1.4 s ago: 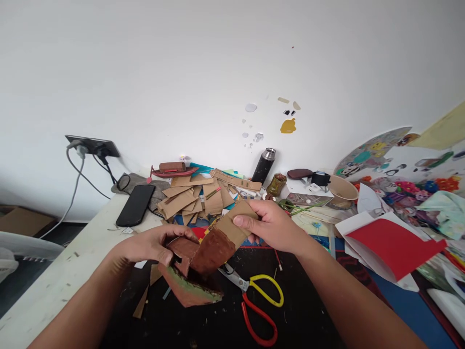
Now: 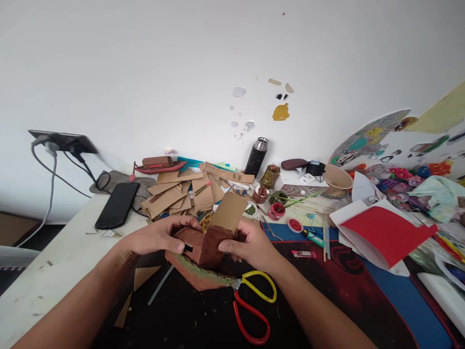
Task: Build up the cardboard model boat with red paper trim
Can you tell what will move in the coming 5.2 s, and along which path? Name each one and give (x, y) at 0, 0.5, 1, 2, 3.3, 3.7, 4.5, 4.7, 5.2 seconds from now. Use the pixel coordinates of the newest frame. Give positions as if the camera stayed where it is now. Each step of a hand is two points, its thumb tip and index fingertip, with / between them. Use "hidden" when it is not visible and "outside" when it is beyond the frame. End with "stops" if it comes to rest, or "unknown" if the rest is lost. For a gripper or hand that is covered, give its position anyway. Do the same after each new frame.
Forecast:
brown cardboard model boat with green edge: (193, 257) (200, 258) (206, 248) (202, 223) (196, 227) (195, 231) (196, 232) stops
half-painted cardboard piece: (222, 228) (226, 231) (231, 232) (220, 213) (224, 215) (223, 224) (223, 228) (222, 232) (222, 238)
left hand: (184, 255)/(199, 235) (188, 256)/(202, 235) (202, 248)/(207, 223) (200, 213)/(188, 204) (193, 209)/(208, 211) (196, 212)/(209, 210) (199, 211)/(211, 208) (200, 216)/(212, 215) (200, 225)/(210, 221)
right hand: (214, 243)/(218, 236) (219, 247)/(213, 241) (226, 243)/(216, 242) (216, 228)/(213, 222) (217, 222)/(219, 224) (212, 230)/(211, 224) (210, 234)/(207, 226) (209, 236)/(206, 230) (208, 242)/(210, 248)

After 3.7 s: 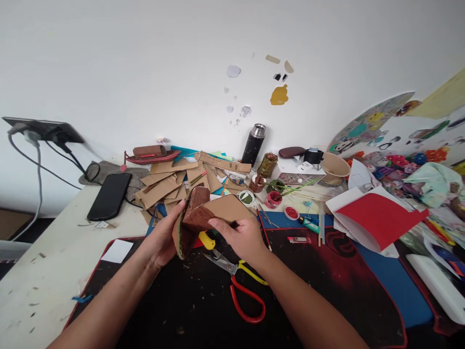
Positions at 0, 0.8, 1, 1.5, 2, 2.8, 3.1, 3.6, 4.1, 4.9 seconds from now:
brown cardboard model boat with green edge: (190, 220) (191, 221) (192, 222) (195, 222) (194, 222) (194, 211) (204, 203) (216, 203) stops
half-painted cardboard piece: (218, 212) (218, 217) (217, 220) (217, 227) (216, 228) (211, 223) (218, 220) (215, 233) (218, 228) (221, 229)
left hand: (191, 202)/(205, 200) (194, 200)/(207, 198) (195, 205)/(208, 204) (196, 214)/(206, 210) (194, 215)/(206, 211) (192, 207)/(196, 211) (189, 204)/(203, 205) (195, 221)/(201, 208) (201, 220)/(203, 207) (199, 219)/(203, 207)
right hand: (207, 218)/(206, 213) (205, 223)/(202, 215) (204, 225)/(201, 219) (203, 231)/(206, 236) (202, 232)/(208, 238) (200, 232)/(196, 237) (203, 226)/(203, 239) (197, 237)/(207, 243) (208, 230)/(216, 222) (207, 226)/(210, 232)

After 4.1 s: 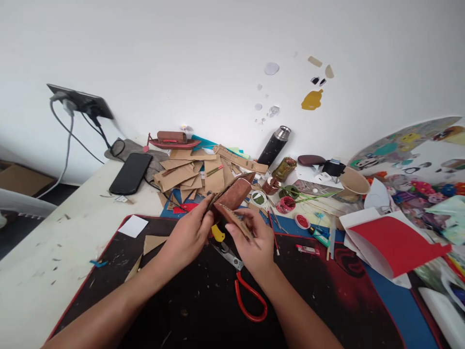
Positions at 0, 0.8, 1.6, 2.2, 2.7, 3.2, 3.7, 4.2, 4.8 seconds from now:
brown cardboard model boat with green edge: (231, 196) (230, 199) (235, 200) (234, 199) (229, 204) (231, 204) (237, 200) (238, 202) (224, 210)
half-painted cardboard piece: (235, 222) (235, 223) (238, 223) (233, 230) (243, 213) (241, 213) (235, 221) (230, 226) (248, 205)
left hand: (218, 212)/(220, 199) (215, 210)/(218, 200) (222, 214)/(224, 202) (221, 215)/(222, 199) (228, 216)/(227, 208) (226, 222)/(226, 212) (220, 217)/(221, 219) (219, 218)/(218, 221) (220, 203)/(224, 206)
right hand: (225, 222)/(232, 216) (223, 218)/(223, 224) (225, 220)/(229, 224) (230, 228)/(234, 213) (232, 218)/(233, 212) (230, 217)/(232, 215) (226, 223)/(230, 215) (225, 229)/(227, 219) (233, 211)/(235, 221)

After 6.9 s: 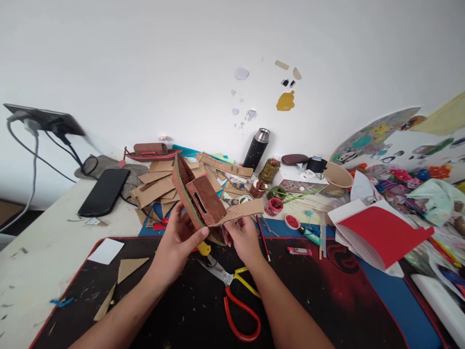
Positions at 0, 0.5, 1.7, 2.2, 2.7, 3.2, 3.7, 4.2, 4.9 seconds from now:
brown cardboard model boat with green edge: (198, 200) (196, 197) (198, 200) (198, 200) (199, 201) (194, 209) (208, 212) (208, 209) (206, 208)
half-painted cardboard piece: (237, 211) (238, 210) (240, 212) (239, 211) (238, 209) (207, 188) (228, 205) (229, 209) (229, 213)
left hand: (209, 224)/(196, 201) (209, 223)/(191, 200) (214, 227)/(194, 206) (212, 225)/(194, 205) (213, 225)/(198, 206) (192, 211)/(196, 206) (209, 222)/(211, 206) (208, 223)/(207, 206) (210, 226)/(204, 209)
right hand: (221, 215)/(227, 222) (216, 223)/(225, 228) (210, 228)/(223, 232) (211, 229)/(223, 229) (219, 219)/(225, 228) (229, 213)/(226, 217) (222, 218)/(227, 221) (226, 218)/(227, 219) (231, 213)/(230, 220)

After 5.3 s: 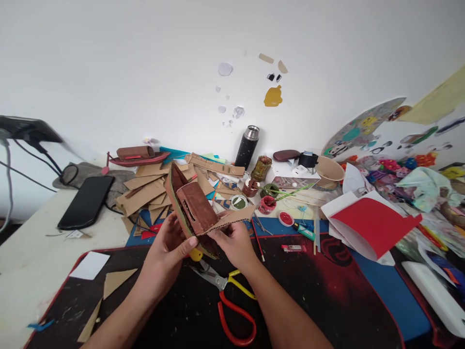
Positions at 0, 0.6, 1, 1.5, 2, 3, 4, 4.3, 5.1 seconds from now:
brown cardboard model boat with green edge: (191, 209) (195, 212) (193, 221) (198, 227) (196, 217) (199, 216) (147, 199) (85, 196) outside
half-painted cardboard piece: (230, 217) (224, 218) (206, 200) (209, 202) (213, 203) (223, 214) (216, 200) (179, 182) (100, 180)
yellow hot glue gun: (195, 254) (195, 254) (195, 254) (195, 254) (195, 254) (195, 254) (195, 254) (195, 254) (173, 241)
left hand: (197, 232)/(188, 211) (196, 233)/(191, 210) (190, 226)/(193, 216) (193, 227)/(198, 220) (194, 228)/(194, 218) (202, 233)/(201, 213) (193, 226)/(172, 211) (159, 214)/(135, 197) (68, 225)/(57, 206)
right hand: (202, 229)/(216, 229) (204, 229)/(215, 227) (217, 216)/(218, 222) (216, 216)/(217, 223) (214, 219)/(218, 224) (206, 227)/(219, 223) (216, 220)/(219, 222) (210, 220)/(213, 225) (186, 253)/(196, 239)

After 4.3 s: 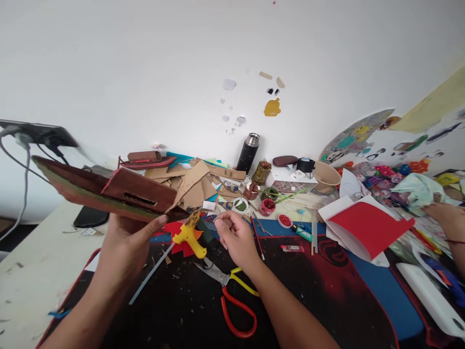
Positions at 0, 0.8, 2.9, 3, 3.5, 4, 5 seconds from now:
brown cardboard model boat with green edge: (113, 194) (5, 211) outside outside (112, 191) (151, 197) (138, 195)
half-painted cardboard piece: (189, 183) (124, 181) (103, 171) (114, 174) (200, 189) (212, 194) (196, 179)
yellow hot glue gun: (189, 238) (186, 235) hidden hidden (35, 295) stops
scissors with red and yellow handles: (230, 288) (230, 288) (230, 288) (230, 288) (233, 288) (241, 288) (224, 238)
left hand: (172, 210)/(150, 196) (101, 217)/(87, 202) (45, 231)/(32, 193) (82, 221)/(60, 179) (173, 219)/(154, 203) (195, 220)/(174, 206) (190, 208)/(167, 200)
right hand: (215, 219)/(217, 224) (191, 251)/(201, 239) (192, 223)/(195, 224) (218, 223)/(219, 226) (245, 317)/(234, 273) (249, 316)/(239, 282) (224, 225)/(208, 228)

